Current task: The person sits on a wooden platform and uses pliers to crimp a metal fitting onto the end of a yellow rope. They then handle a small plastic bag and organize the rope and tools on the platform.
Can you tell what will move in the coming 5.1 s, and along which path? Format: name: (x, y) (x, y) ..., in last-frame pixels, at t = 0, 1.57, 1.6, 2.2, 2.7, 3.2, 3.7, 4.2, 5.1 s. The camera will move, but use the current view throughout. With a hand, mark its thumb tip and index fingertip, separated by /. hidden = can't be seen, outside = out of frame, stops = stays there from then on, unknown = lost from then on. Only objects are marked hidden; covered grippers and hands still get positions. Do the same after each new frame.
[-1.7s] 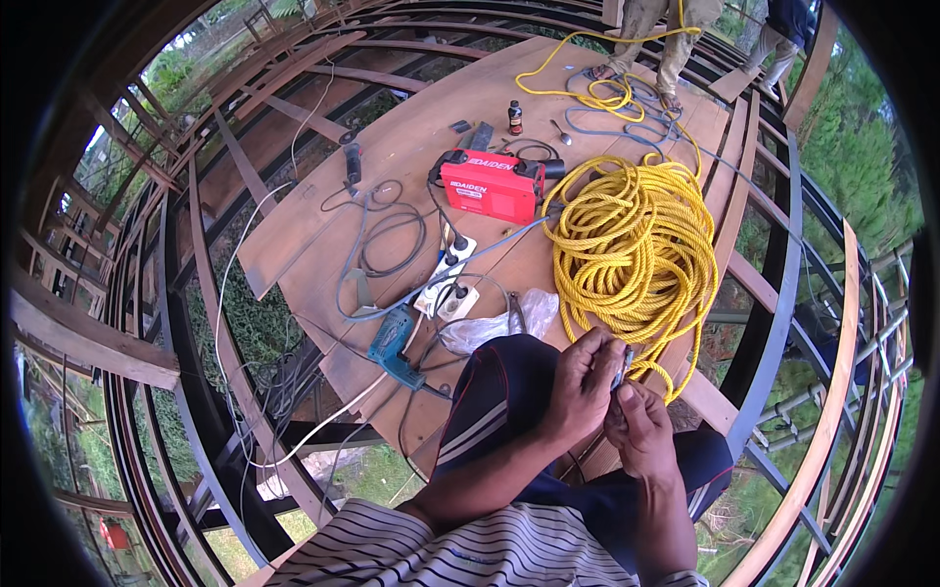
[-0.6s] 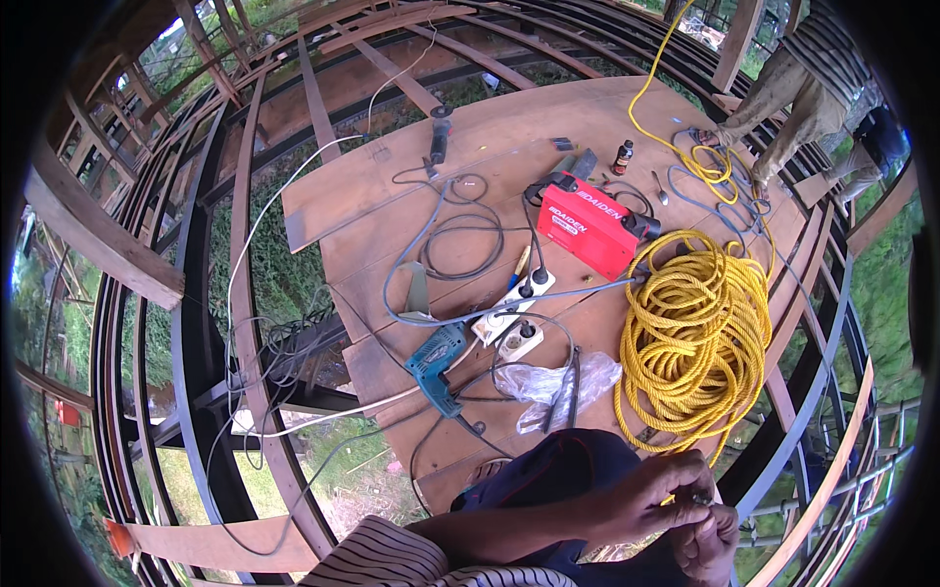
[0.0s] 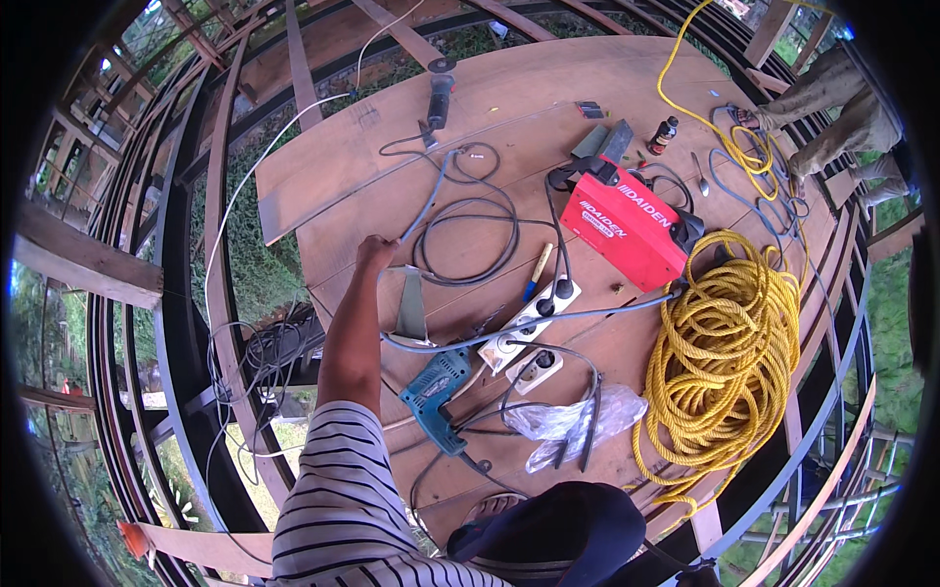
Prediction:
grey-blue welding cable: (426, 348) hidden hidden outside outside outside outside outside outside

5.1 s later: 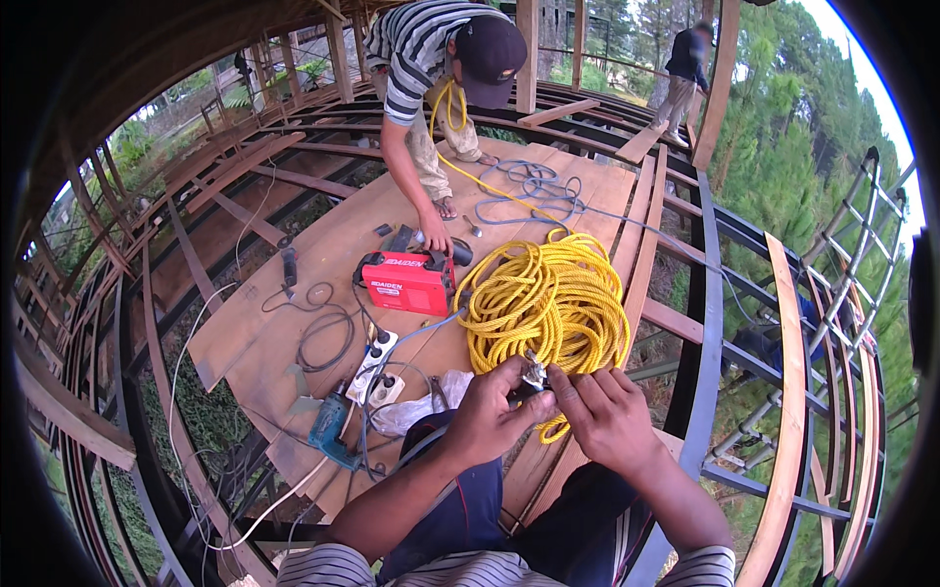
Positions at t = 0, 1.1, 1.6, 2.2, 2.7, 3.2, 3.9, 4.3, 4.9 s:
small metal clamp: (532, 373) (513, 356) (517, 364) (524, 370) (530, 371) (531, 366) (528, 364) (523, 363) (460, 336)
grey-blue welding cable: (419, 448) (516, 414) (522, 417) (525, 426) (526, 426) (531, 420) (451, 421) (532, 421) (503, 414)
left hand: (551, 400)/(550, 376) (526, 375)/(535, 371) (536, 383)/(540, 379) (541, 391)/(541, 386) (547, 391)/(549, 385) (544, 378)/(543, 377) (543, 373)/(539, 370) (555, 368)/(552, 374) (485, 330)/(489, 337)
right hand: (571, 411)/(559, 369) (604, 359)/(605, 361) (575, 394)/(572, 377) (557, 390)/(552, 377) (561, 379)/(558, 382) (555, 382)/(553, 377) (573, 372)/(560, 373) (551, 388)/(552, 398) (571, 397)/(580, 404)

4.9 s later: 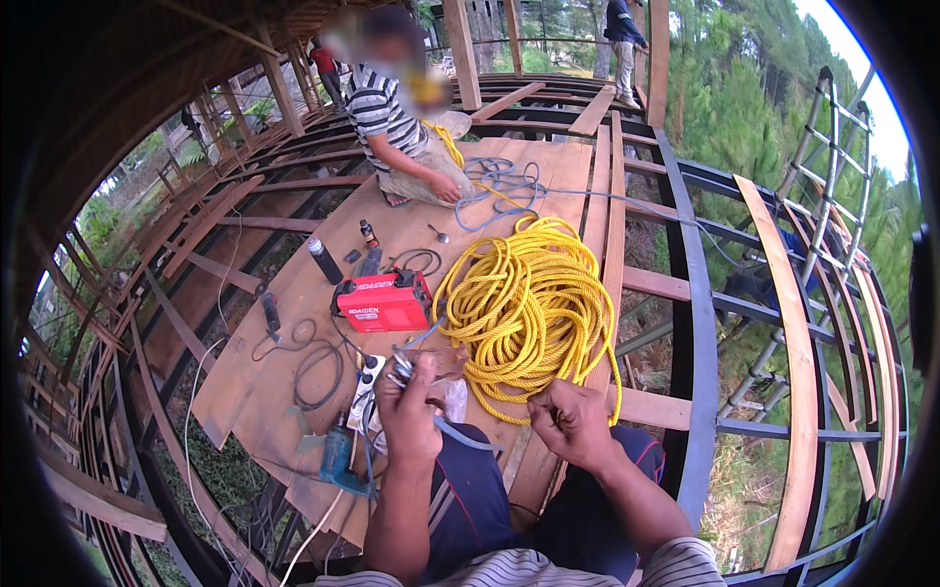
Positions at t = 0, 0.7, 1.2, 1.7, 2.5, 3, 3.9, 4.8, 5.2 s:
small metal clamp: (401, 370) (463, 410) (482, 428) (494, 444) (427, 427) (384, 413) hidden (395, 378) (471, 390)
grey-blue welding cable: (460, 437) (481, 466) (394, 482) (395, 487) (446, 468) (477, 455) (341, 366) (451, 476) (456, 471)
long-handled steel pliers: hidden hidden (436, 415) (436, 415) (436, 415) (436, 415) hidden (653, 271) (788, 331)
left hand: (424, 359)/(430, 365) (499, 409)/(500, 405) (517, 428)/(522, 417) (506, 444)/(505, 432) (622, 411)/(609, 414) (400, 408)/(400, 411) (339, 467)/(351, 465) (423, 367)/(428, 372) (502, 383)/(508, 376)
right hand: (531, 406)/(544, 410) (527, 447)/(541, 442) (533, 440)/(542, 448) (539, 445)/(534, 427) (763, 336)/(785, 306) (585, 410)/(578, 391) (453, 434)/(446, 428) (673, 257)/(654, 236) (790, 319)/(791, 320)

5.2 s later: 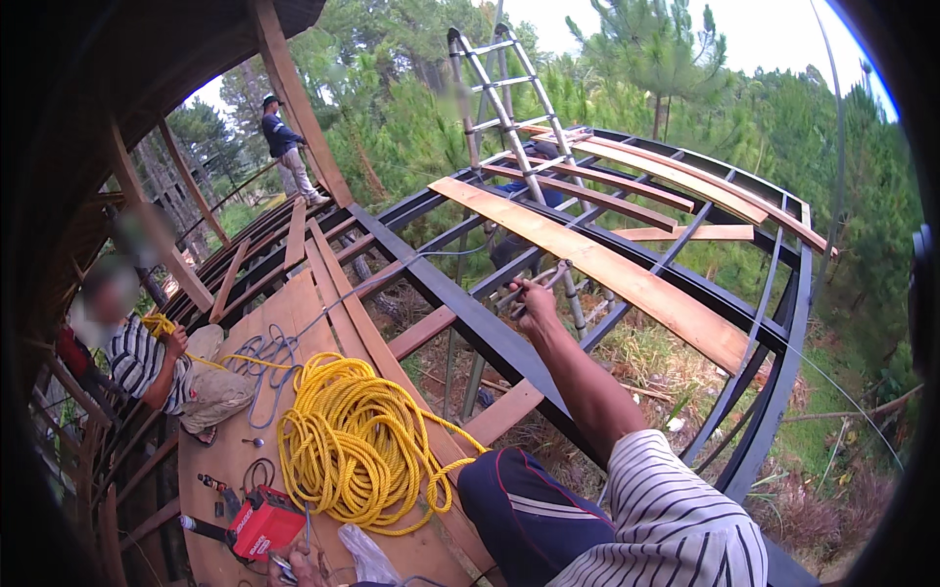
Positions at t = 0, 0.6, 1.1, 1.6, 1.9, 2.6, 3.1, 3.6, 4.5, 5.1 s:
small metal clamp: (284, 569) (268, 567) (257, 572) outside outside outside (289, 548) (271, 573) outside outside
long-handled steel pliers: (533, 286) (336, 523) (334, 549) (339, 568) (337, 574) (313, 581) (346, 505) (348, 540) (337, 532) hidden
left hand: (294, 555)/(300, 545) (270, 553)/(281, 550) (261, 558)/(267, 551) (257, 581)/(263, 577) outside (227, 583)/(236, 584) (271, 534)/(284, 541) (270, 557)/(285, 567) (235, 583)/outside outside
right hand: (526, 277)/(529, 275) (369, 541)/(326, 516) (357, 574)/(342, 555) outside outside/(347, 578) outside/(313, 576) (381, 512)/(374, 500) (366, 533)/(358, 525) (347, 545)/(350, 530) outside/(368, 574)

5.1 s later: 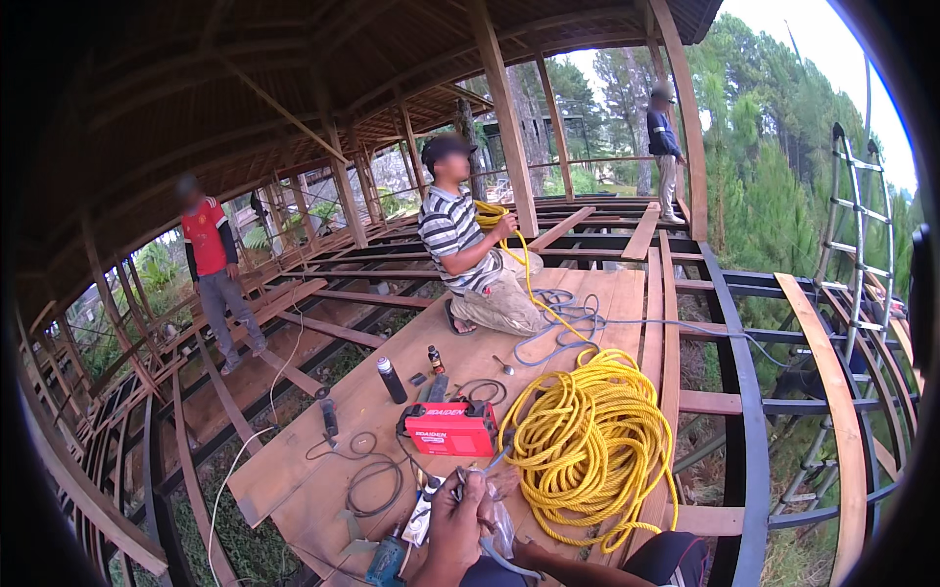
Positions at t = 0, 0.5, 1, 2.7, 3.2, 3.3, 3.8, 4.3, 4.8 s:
small metal clamp: (460, 484) (524, 493) (532, 491) (545, 488) (566, 505) (564, 499) (571, 518) (560, 487) (567, 519)
grey-blue welding cable: (504, 562) (539, 538) (543, 532) (558, 532) (482, 545) (486, 542) (487, 536) (553, 534) (484, 536)
left hand: (474, 474)/(482, 486) (508, 464)/(526, 475) (518, 472)/(534, 473) (559, 497)/(558, 488) (576, 521)/(576, 512) (575, 512)/(576, 503) (576, 519)/(575, 513) (572, 499)/(573, 494) (580, 530)/(583, 521)
right hand: (502, 552)/(504, 535) (536, 520)/(541, 506) (552, 513)/(557, 501) (574, 522)/(572, 503) (580, 514)/(582, 524) (590, 506)/(594, 504) (595, 504)/(592, 533) (611, 513)/(593, 492) (600, 530)/(601, 512)

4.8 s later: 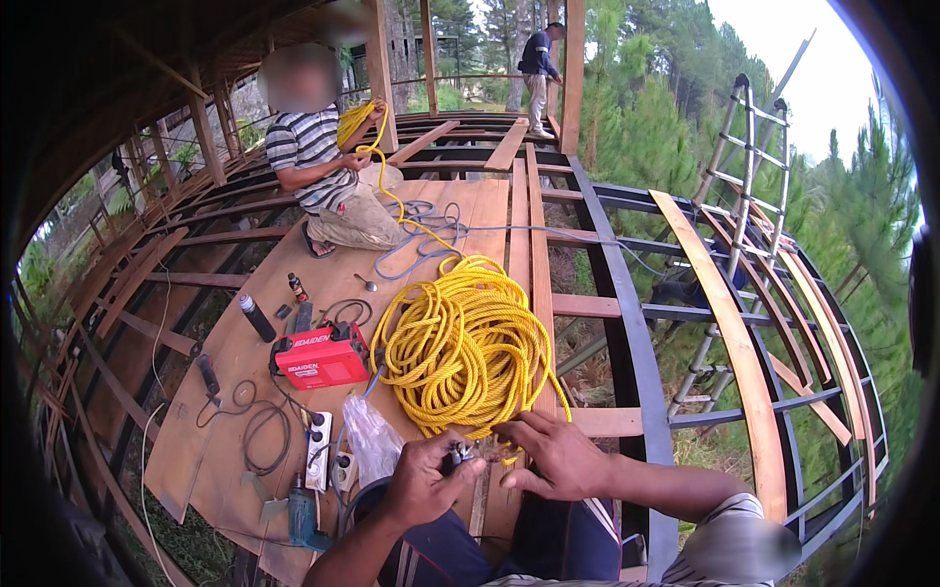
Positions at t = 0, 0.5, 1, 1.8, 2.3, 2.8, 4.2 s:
small metal clamp: (460, 453) (422, 426) (295, 428) (295, 431) (401, 430) (396, 436) (344, 436)
grey-blue welding cable: (367, 490) (436, 486) (341, 479) (331, 491) (320, 475) (325, 481) (369, 507)
long-handled steel pliers: hidden hidden (410, 482) (440, 510) (493, 429) (484, 433) (500, 521)
left hand: (480, 467)/(480, 454) (439, 450)/(437, 427) (314, 430)/(316, 435) (317, 430)/(323, 439) (416, 450)/(423, 451) (417, 451)/(416, 455) (379, 449)/(372, 455)
right hand: (504, 463)/(499, 439) (488, 442)/(471, 426) (388, 450)/(402, 443) (484, 549)/(451, 517) (576, 435)/(511, 436) (559, 441)/(500, 435) (543, 560)/(497, 522)

